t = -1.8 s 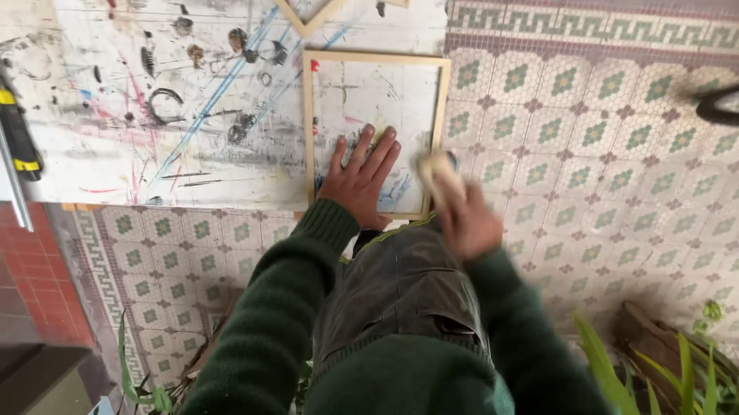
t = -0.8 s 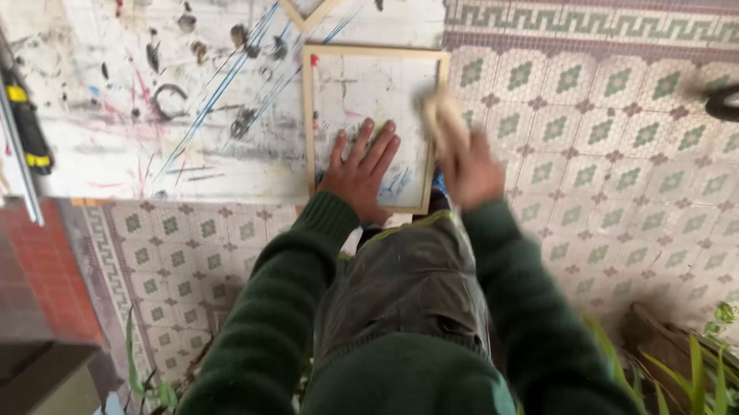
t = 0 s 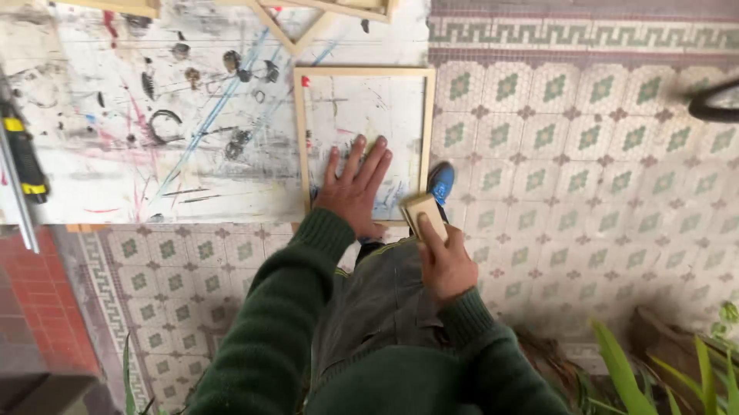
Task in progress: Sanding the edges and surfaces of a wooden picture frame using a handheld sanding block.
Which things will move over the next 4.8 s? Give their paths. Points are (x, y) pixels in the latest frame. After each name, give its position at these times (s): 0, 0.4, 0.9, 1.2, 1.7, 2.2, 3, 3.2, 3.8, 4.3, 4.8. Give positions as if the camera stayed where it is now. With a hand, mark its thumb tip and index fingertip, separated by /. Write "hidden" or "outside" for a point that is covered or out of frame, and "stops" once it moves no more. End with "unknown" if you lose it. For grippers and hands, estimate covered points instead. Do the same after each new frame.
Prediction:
wooden sanding block: (428, 228) (427, 208) (429, 230) (449, 86) (446, 100) (438, 85) (429, 217) (440, 83) (432, 175) (428, 194) (425, 213)
right hand: (421, 247)/(423, 217) (424, 230)/(436, 206) (423, 249)/(424, 222) (437, 114)/(447, 82) (435, 120)/(446, 84) (443, 94)/(454, 56) (440, 204)/(436, 173) (456, 70)/(455, 32) (448, 157)/(443, 124) (447, 175)/(435, 150) (444, 178)/(428, 155)

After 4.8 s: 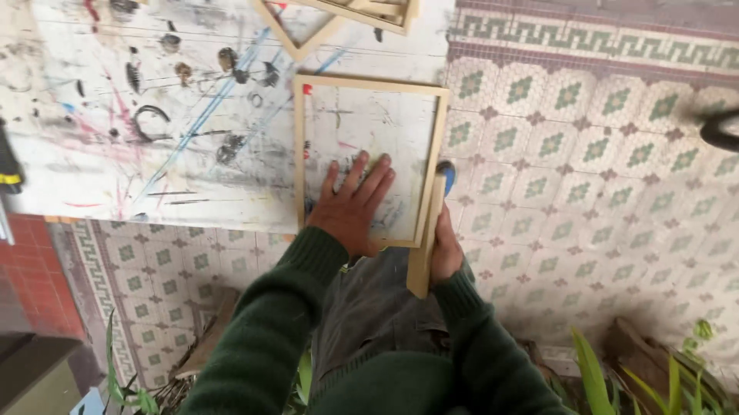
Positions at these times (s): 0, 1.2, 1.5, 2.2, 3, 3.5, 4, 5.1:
rectangular wooden picture frame: (368, 160) (364, 166) (365, 164) (361, 161) (366, 168) (358, 184) (357, 174) (356, 181)
wooden sanding block: (426, 235) (455, 106) (425, 246) (437, 134) (491, 376) (488, 344) (459, 296) (460, 117)
left hand: (377, 251)/(388, 168) (377, 253)/(387, 174) (381, 258)/(386, 175) (378, 254)/(387, 174) (306, 215)/(308, 205) (378, 247)/(376, 244) (375, 223)/(383, 208) (385, 254)/(388, 169)
right hand: (449, 202)/(434, 173) (465, 115)/(476, 74) (432, 228)/(443, 194) (427, 163)/(434, 128) (467, 380)/(510, 360) (469, 346)/(509, 321) (452, 288)/(474, 249) (474, 120)/(473, 88)

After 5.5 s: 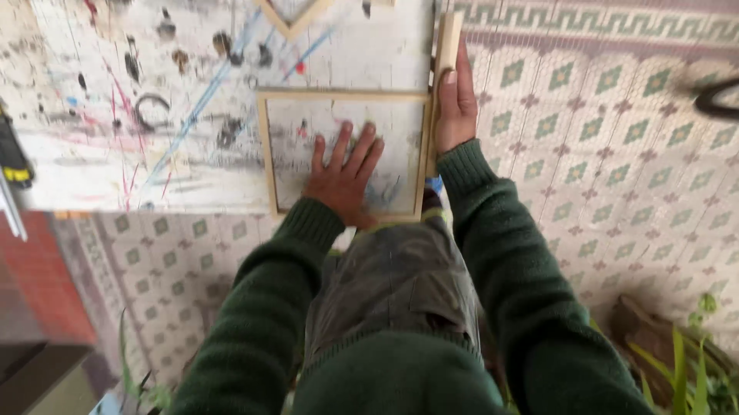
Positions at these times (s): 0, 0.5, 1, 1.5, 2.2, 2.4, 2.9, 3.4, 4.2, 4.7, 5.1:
wooden sanding block: (443, 83) (437, 69) (439, 94) (436, 125) (425, 211) (439, 111) (436, 96) (431, 99) (479, 309) (424, 98) (418, 86)
left hand: (376, 228)/(376, 140) (379, 230)/(376, 141) (377, 228)/(378, 144) (372, 228)/(376, 143) (372, 228)/(371, 140) (375, 230)/(372, 139) (375, 229)/(374, 140) (377, 227)/(380, 140) (374, 229)/(376, 148) (378, 229)/(376, 150) (362, 110)/(348, 71)
right hand: (447, 100)/(456, 66) (441, 89)/(455, 47) (426, 117)/(449, 78) (430, 138)/(445, 104) (442, 193)/(436, 163) (453, 118)/(445, 89) (452, 95)/(454, 59) (432, 119)/(447, 82) (502, 292)/(492, 278) (412, 120)/(429, 81) (414, 112)/(424, 74)

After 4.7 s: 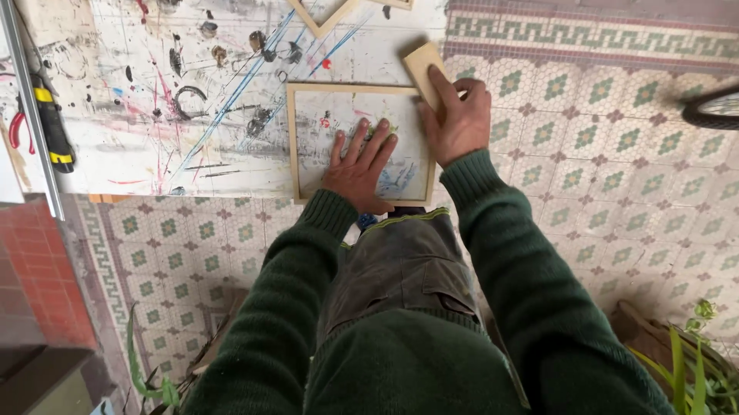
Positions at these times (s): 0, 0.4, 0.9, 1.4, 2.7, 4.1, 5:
wooden sanding block: (434, 85) (429, 75) (416, 92) (436, 47) (430, 111) (410, 104) (422, 46)
left hand: (391, 213)/(390, 137) (377, 100)/(366, 63) (367, 85)/(367, 73) stops
right hand: (424, 107)/(439, 70) (425, 100)/(435, 63) (414, 111)/(421, 84) (422, 75)/(438, 48) (425, 126)/(439, 100) (411, 122)/(421, 95) (415, 93)/(428, 55)

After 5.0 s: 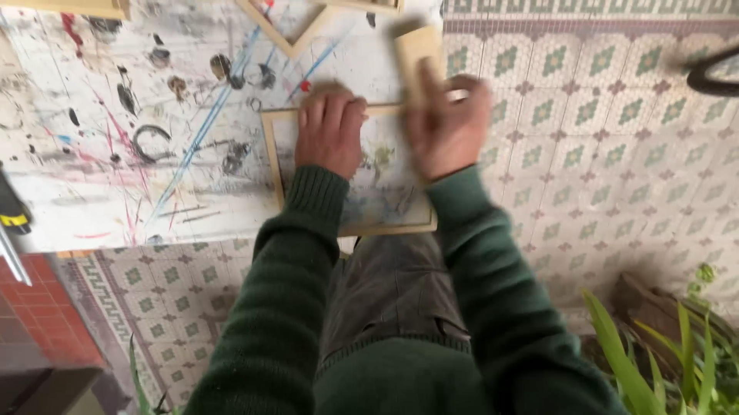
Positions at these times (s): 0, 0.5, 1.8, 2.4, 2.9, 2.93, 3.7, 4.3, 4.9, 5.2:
rectangular wooden picture frame: (351, 171) (356, 167) (377, 163) (365, 147) stops
wooden sanding block: (421, 73) (416, 129) (452, 170) (450, 212) (458, 229) (458, 232) (441, 216) (434, 80) (420, 92) (412, 81)
left hand: (364, 116)/(360, 106) (362, 116)/(361, 102) (323, 172)/(310, 173) (306, 158)/(293, 160) (306, 155)/(285, 149) (307, 151)/(287, 145) (363, 69)/(360, 54) (368, 67)/(360, 52) (368, 69)/(357, 52) (367, 73)/(358, 54)
right hand: (416, 123)/(430, 83) (419, 149)/(422, 122) (460, 154)/(454, 139) (453, 200)/(451, 173) (459, 225)/(467, 195) (458, 228)/(466, 199) (440, 217)/(462, 185) (424, 99)/(437, 61) (418, 111)/(431, 76) (408, 101)/(424, 67)

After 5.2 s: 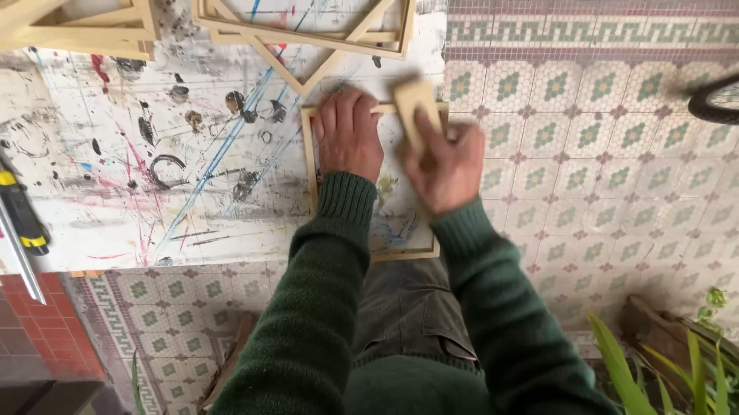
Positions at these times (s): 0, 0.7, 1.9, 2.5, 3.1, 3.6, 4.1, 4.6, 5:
rectangular wooden picture frame: (376, 181) (375, 182) (375, 182) (375, 179) (374, 175) (373, 176) (376, 174) (381, 184) (398, 213)
wooden sanding block: (421, 122) (418, 120) (456, 121) (419, 132) (448, 107) (445, 153) (451, 135) (465, 302) (481, 242)
left hand: (378, 115)/(370, 98) (375, 114)/(369, 97) (375, 115)/(369, 99) (377, 114)/(369, 98) (374, 113)/(368, 98) (374, 115)/(368, 97) (378, 115)/(370, 99) (370, 116)/(365, 101) (324, 200)/(317, 197)
right hand: (417, 141)/(433, 110) (414, 143)/(429, 109) (431, 132)/(448, 91) (417, 154)/(425, 127) (432, 126)/(449, 99) (434, 171)/(451, 138) (457, 145)/(459, 118) (482, 289)/(472, 263) (498, 231)/(493, 199)

